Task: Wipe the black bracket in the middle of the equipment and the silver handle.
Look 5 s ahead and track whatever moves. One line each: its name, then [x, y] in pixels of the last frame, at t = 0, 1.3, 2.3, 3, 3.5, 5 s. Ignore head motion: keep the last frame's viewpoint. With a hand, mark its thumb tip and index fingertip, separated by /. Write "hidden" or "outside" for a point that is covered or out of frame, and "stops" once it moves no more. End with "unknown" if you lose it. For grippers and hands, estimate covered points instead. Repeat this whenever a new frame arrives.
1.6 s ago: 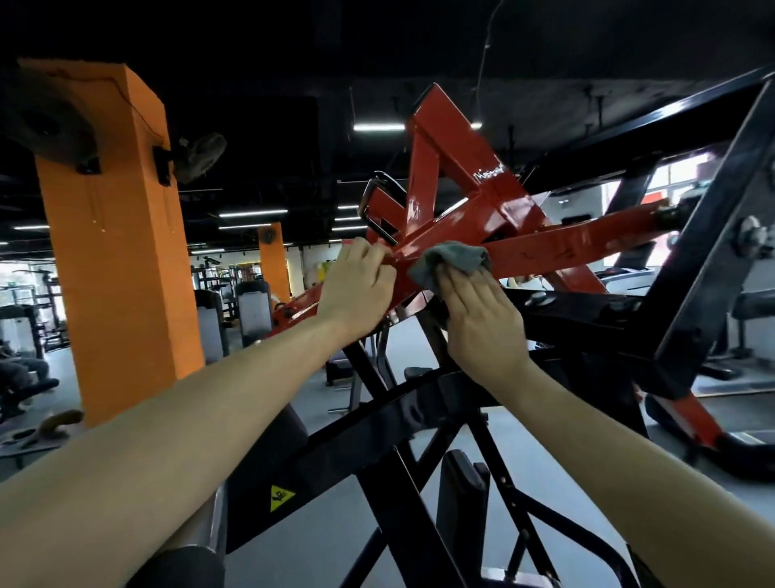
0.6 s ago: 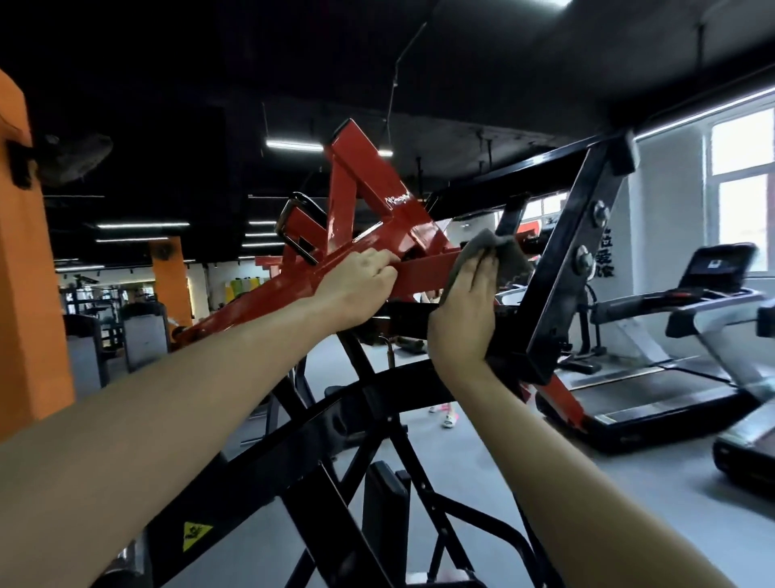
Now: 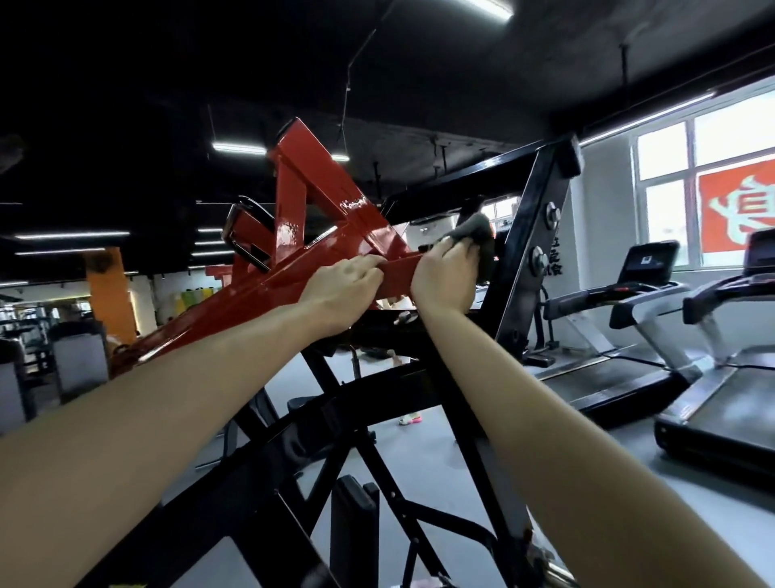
grey cleaning cloth: [473, 238] [335, 272] [284, 255] [299, 234] [293, 213] [330, 169]
left hand: [372, 266]/[386, 258] [282, 281]/[294, 278] [244, 273]/[254, 260] [259, 262]/[272, 252] [267, 246]/[277, 238] [316, 230]/[323, 236]
right hand: [458, 246]/[468, 243] [336, 329]/[314, 282] [267, 278]/[267, 244] [292, 256]/[295, 234] [292, 237]/[293, 214] [330, 174]/[338, 160]

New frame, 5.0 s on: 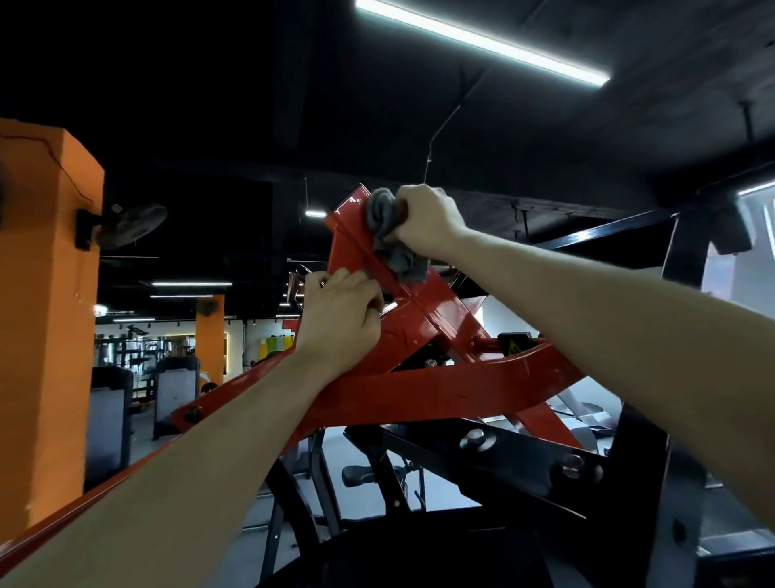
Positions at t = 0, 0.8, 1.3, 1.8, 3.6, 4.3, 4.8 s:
grey cleaning cloth: [392, 235] [414, 272] [365, 224] [436, 337] [371, 338] [438, 305] [438, 306]
left hand: [369, 306]/[377, 313] [357, 306]/[365, 300] [343, 299]/[352, 286] [336, 352]/[348, 337] [317, 332]/[321, 343] [390, 330]/[390, 340] [383, 321]/[388, 330]
right hand: [393, 240]/[403, 225] [427, 269]/[421, 267] [386, 241]/[372, 216] [435, 311]/[439, 301] [391, 334]/[391, 337] [440, 293]/[442, 287] [448, 293]/[440, 289]

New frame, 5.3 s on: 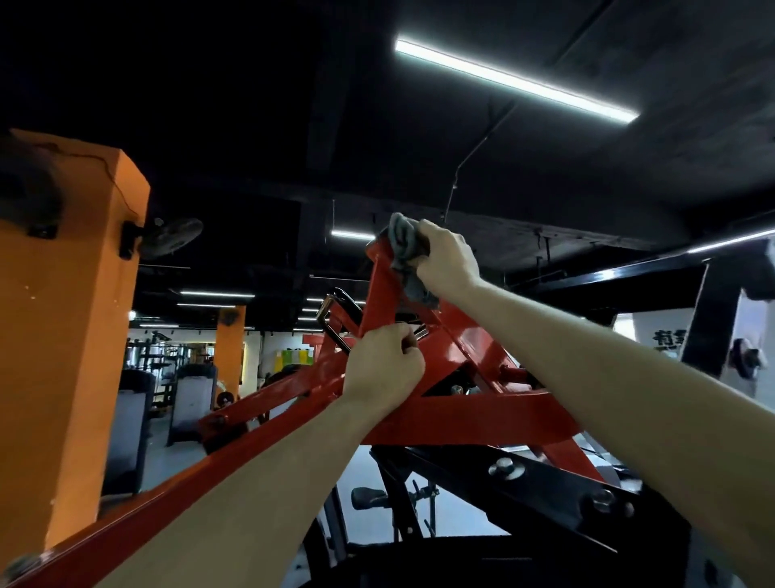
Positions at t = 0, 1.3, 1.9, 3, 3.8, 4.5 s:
grey cleaning cloth: [407, 256] [581, 389] [515, 394] [481, 419] [493, 574] outside
left hand: [406, 353]/[418, 359] [409, 392]/[401, 430] [399, 390]/[423, 410] [338, 374]/[362, 377] [498, 481]/[484, 463] outside
right hand: [420, 263]/[410, 244] [570, 442]/[568, 410] [482, 433]/[520, 389] [422, 464]/[476, 400] [524, 548]/[480, 520] [498, 538]/[528, 495]

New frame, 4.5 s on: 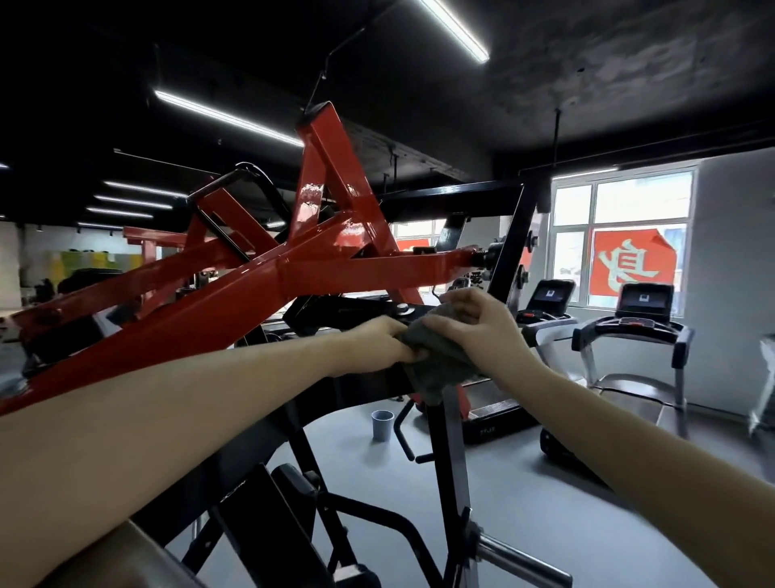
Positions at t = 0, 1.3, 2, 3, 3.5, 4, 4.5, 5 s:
grey cleaning cloth: [437, 352] [439, 316] [396, 304] [334, 294] [374, 358] [340, 365] [320, 375] [351, 358]
left hand: [426, 356]/[424, 361] [377, 364]/[382, 352] [334, 360]/[349, 349] [313, 383]/[323, 365] [330, 398]/[324, 382] [299, 406]/[282, 397] [288, 425]/[267, 423] [293, 454]/[274, 399]
right hand: [425, 323]/[439, 303] [415, 341]/[423, 308] [352, 337]/[363, 304] [316, 311]/[310, 301] [397, 384]/[376, 352] [343, 384]/[338, 364] [306, 404]/[308, 381] [348, 386]/[339, 382]

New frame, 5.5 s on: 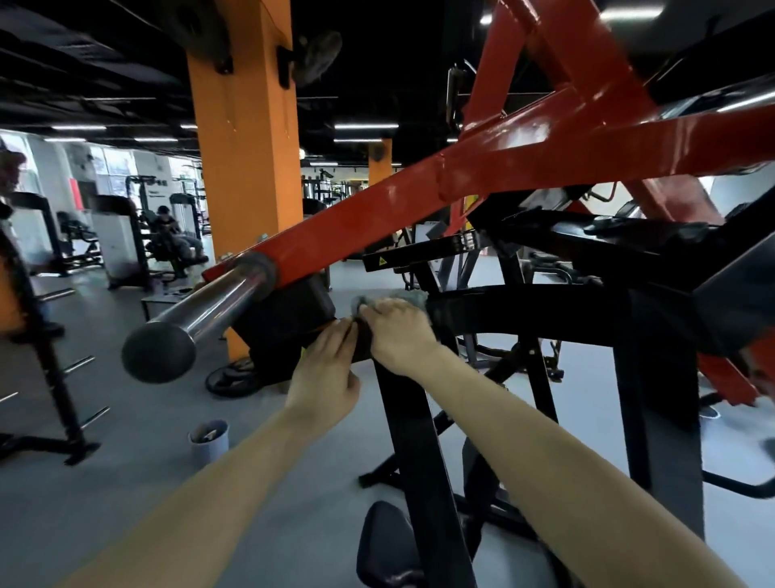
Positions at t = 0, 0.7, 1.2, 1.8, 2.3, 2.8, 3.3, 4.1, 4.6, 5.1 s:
grey cleaning cloth: [387, 303] [364, 309] [509, 281] [535, 324] [719, 58] outside outside [757, 19] [679, 49] [667, 52]
left hand: [345, 381]/[350, 330] [326, 380]/[326, 343] [442, 354]/[441, 313] [507, 329]/[538, 284] [608, 155]/[599, 91] outside outside [712, 132]/[718, 91] [679, 121]/[677, 116] [684, 123]/[682, 121]
right hand: [376, 331]/[366, 312] [363, 344]/[348, 319] [502, 323]/[495, 305] [538, 331]/[527, 314] outside/[732, 7] outside outside outside/[774, 28] [687, 49]/[677, 59] [663, 52]/[661, 60]

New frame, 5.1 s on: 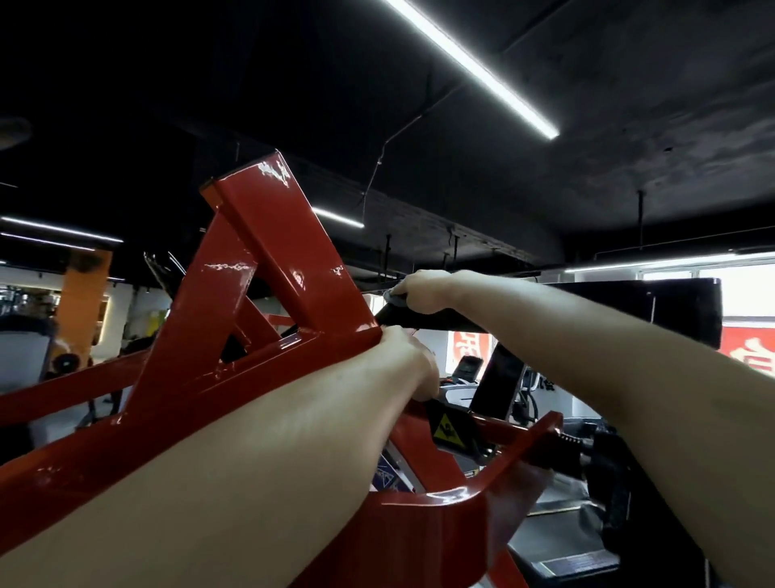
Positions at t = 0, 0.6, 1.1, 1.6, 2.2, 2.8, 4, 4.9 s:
grey cleaning cloth: [396, 297] [505, 299] [504, 344] [492, 378] [517, 399] hidden hidden outside
left hand: [425, 382]/[419, 371] [500, 417]/[476, 403] [455, 390]/[453, 394] [443, 384]/[443, 396] [451, 432]/[434, 434] unknown
right hand: [394, 298]/[391, 299] [544, 314]/[498, 311] [526, 356]/[495, 363] [497, 388]/[488, 394] [528, 389]/[487, 399] unknown

